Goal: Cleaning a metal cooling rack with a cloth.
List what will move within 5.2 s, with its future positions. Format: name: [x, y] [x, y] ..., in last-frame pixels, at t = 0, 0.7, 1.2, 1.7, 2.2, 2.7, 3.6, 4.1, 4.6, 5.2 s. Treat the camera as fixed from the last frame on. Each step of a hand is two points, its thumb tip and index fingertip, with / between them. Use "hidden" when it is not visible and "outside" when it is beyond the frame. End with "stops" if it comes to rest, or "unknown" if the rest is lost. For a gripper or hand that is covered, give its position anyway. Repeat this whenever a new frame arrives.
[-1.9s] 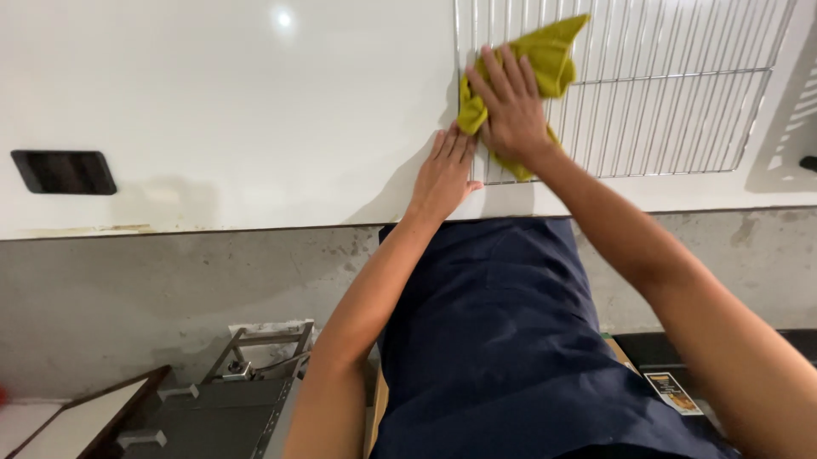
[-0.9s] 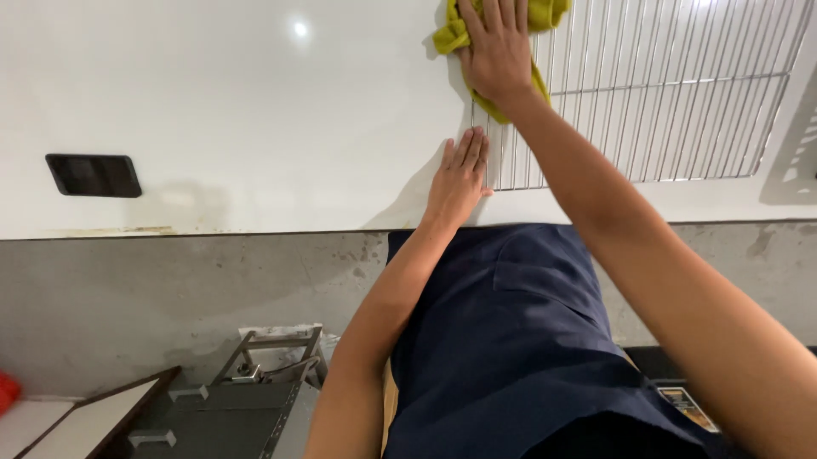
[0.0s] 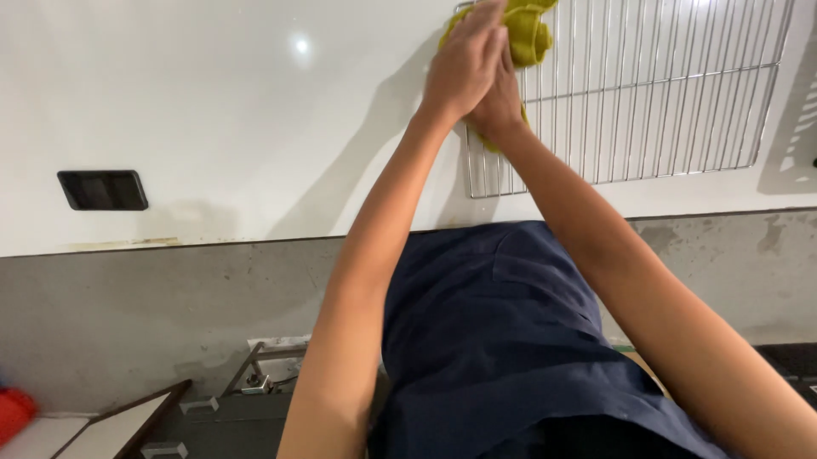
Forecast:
metal wire cooling rack: [623, 85] [649, 94] [658, 90] [667, 85] [682, 77] [701, 64] [707, 32] [703, 25] [699, 14] [699, 51]
yellow-green cloth: [508, 48] [522, 132] [550, 218] [552, 144] [599, 176] [582, 110] [669, 40] [716, 150] [737, 141] [760, 130]
left hand: [499, 33]/[496, 3] [529, 57]/[519, 33] unknown
right hand: [449, 81]/[457, 37] [487, 167]/[480, 130] [543, 253]/[535, 225] [517, 173]/[529, 135] [585, 200]/[596, 170] [557, 125]/[580, 86] [635, 50]/outside [734, 150]/[720, 108] unknown

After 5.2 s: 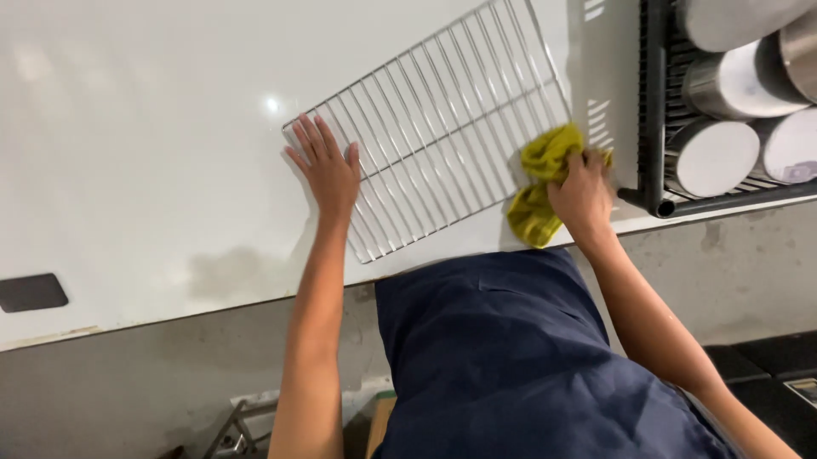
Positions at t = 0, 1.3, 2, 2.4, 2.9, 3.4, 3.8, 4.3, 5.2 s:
metal wire cooling rack: [444, 136] [403, 121] [92, 368] [68, 403] [70, 377] [57, 381] [88, 250] [224, 164] [391, 164]
yellow-green cloth: [549, 179] [693, 176] [526, 65] [287, 226] [520, 171] [309, 116] [538, 153] [530, 184] [459, 192]
left hand: [356, 146]/[325, 119] [365, 241]/[361, 227] outside outside outside outside outside/[44, 374] [183, 257]/[205, 236] [386, 236]/[403, 238]
right hand: [557, 179]/[575, 152] [704, 170]/[671, 140] [500, 84]/[531, 45] [292, 249]/[273, 224] [499, 200]/[517, 172] [319, 142]/[305, 116] [532, 183]/[554, 155] [537, 194]/[550, 169] [484, 186]/[471, 171]

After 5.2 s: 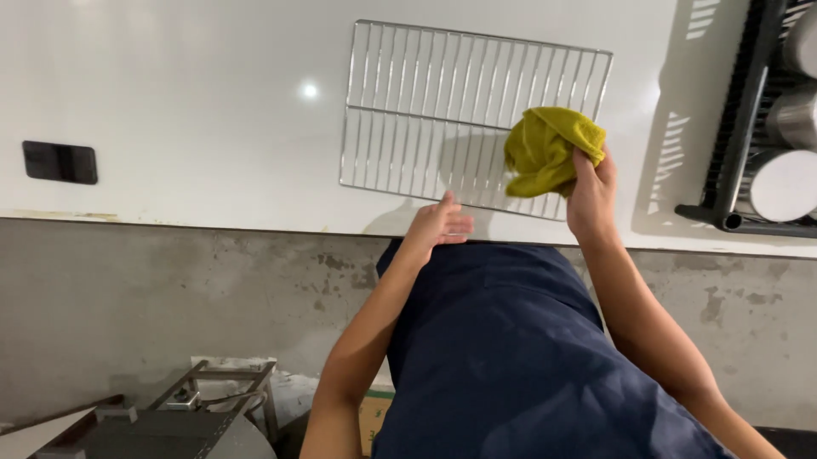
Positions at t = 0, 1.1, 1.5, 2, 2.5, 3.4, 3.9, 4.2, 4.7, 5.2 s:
metal wire cooling rack: [472, 125] [452, 100] [450, 96] [449, 97] [452, 103] [454, 108] [456, 104] [459, 107] stops
yellow-green cloth: [550, 150] [392, 82] [366, 56] [367, 52] [401, 106] [405, 119] [411, 69] [425, 130] [433, 62] [437, 115]
left hand: [447, 192]/[457, 203] [381, 162]/[354, 126] [379, 156]/[359, 122] [376, 155]/[359, 122] [377, 154]/[360, 124] [377, 158]/[360, 127] [377, 155]/[360, 121] stops
right hand: [579, 147]/[569, 132] [362, 87]/[363, 54] [336, 62]/[337, 30] [338, 52]/[338, 17] [370, 128]/[366, 100] [384, 125]/[384, 98] [392, 56]/[405, 21] [425, 134]/[422, 112] [422, 41]/[435, 14] [446, 112]/[456, 89]

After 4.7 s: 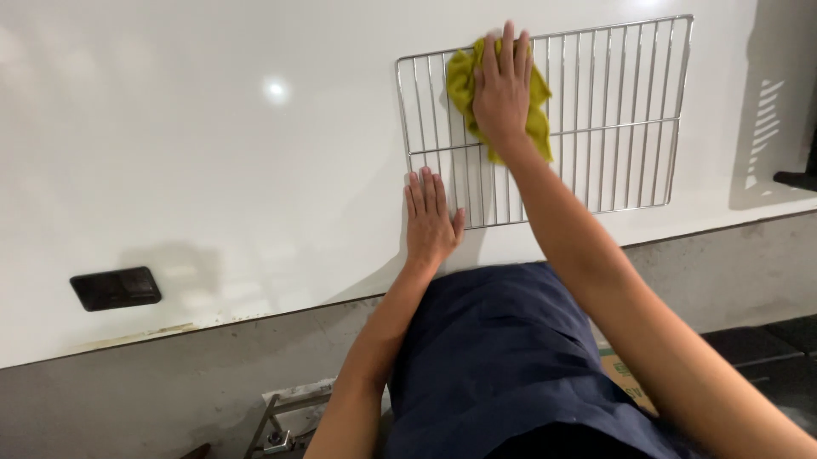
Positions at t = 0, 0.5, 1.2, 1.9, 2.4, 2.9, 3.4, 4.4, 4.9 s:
metal wire cooling rack: [546, 135] [551, 135] [552, 122] [546, 133] [556, 121] [554, 122] [552, 119] [547, 112] [553, 118]
yellow-green cloth: [498, 92] [530, 160] [540, 58] [565, 126] [566, 55] [603, 111] [604, 68] [632, 100] [652, 86]
left hand: [461, 206]/[433, 175] [464, 203]/[436, 172] [471, 128]/[455, 92] [469, 121]/[451, 87] [498, 111]/[458, 81] [494, 110]/[459, 79] [492, 108]/[458, 78] [486, 104]/[453, 76] [541, 90]/[494, 68]
right hand: [481, 73]/[491, 39] [539, 154]/[549, 128] [508, 67]/[515, 30] [553, 150]/[562, 126] [545, 57]/[559, 21] [590, 133]/[596, 109] [595, 83]/[599, 59] [640, 86]/[623, 60] [632, 91]/[657, 53]

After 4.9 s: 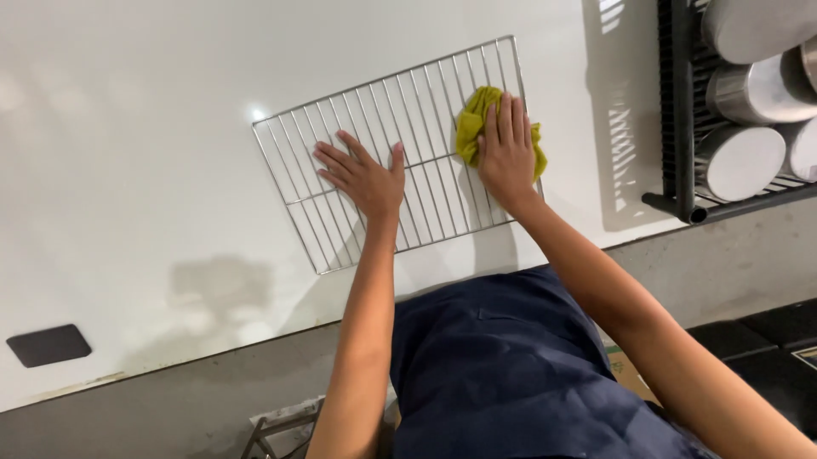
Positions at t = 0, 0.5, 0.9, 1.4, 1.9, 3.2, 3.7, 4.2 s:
yellow-green cloth: [495, 131] [514, 136] [511, 79] [527, 144] [532, 162] [456, 163] [533, 147] [540, 216]
left hand: [398, 141]/[339, 131] [391, 140]/[339, 131] [393, 140]/[339, 131] [395, 140]/[345, 127] [388, 148]/[337, 138] [290, 222]/[287, 228] [309, 213]/[296, 205] [417, 196]/[379, 158]
right hand: [479, 137]/[493, 102] [512, 138]/[510, 105] [496, 63]/[493, 27] [518, 127]/[520, 96] [515, 155]/[518, 135] [451, 179]/[440, 160] [514, 147]/[524, 122] [522, 218]/[531, 195]

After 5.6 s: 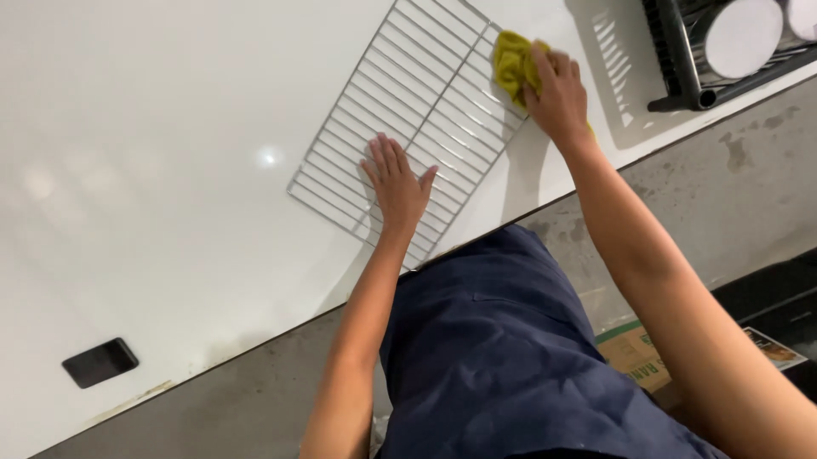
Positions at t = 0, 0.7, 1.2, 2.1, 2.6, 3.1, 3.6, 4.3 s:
metal wire cooling rack: [421, 126] [427, 120] [425, 118] [433, 110] [412, 108] [402, 105] [390, 107] [369, 112]
yellow-green cloth: [525, 70] [466, 144] [528, 78] [483, 173] [538, 131] outside [364, 55] [273, 124]
left hand: [434, 164]/[387, 138] [403, 159]/[384, 128] [401, 155]/[381, 125] [403, 138]/[396, 100] [444, 149]/[392, 132] [439, 146]/[387, 130] [435, 149]/[390, 131] [355, 197]/[356, 189]
right hand: [526, 93]/[528, 57] [454, 161]/[450, 132] [535, 91]/[546, 56] [504, 195]/[499, 164] [537, 139]/[539, 105] outside [342, 61]/[328, 42] [261, 138]/[237, 115]

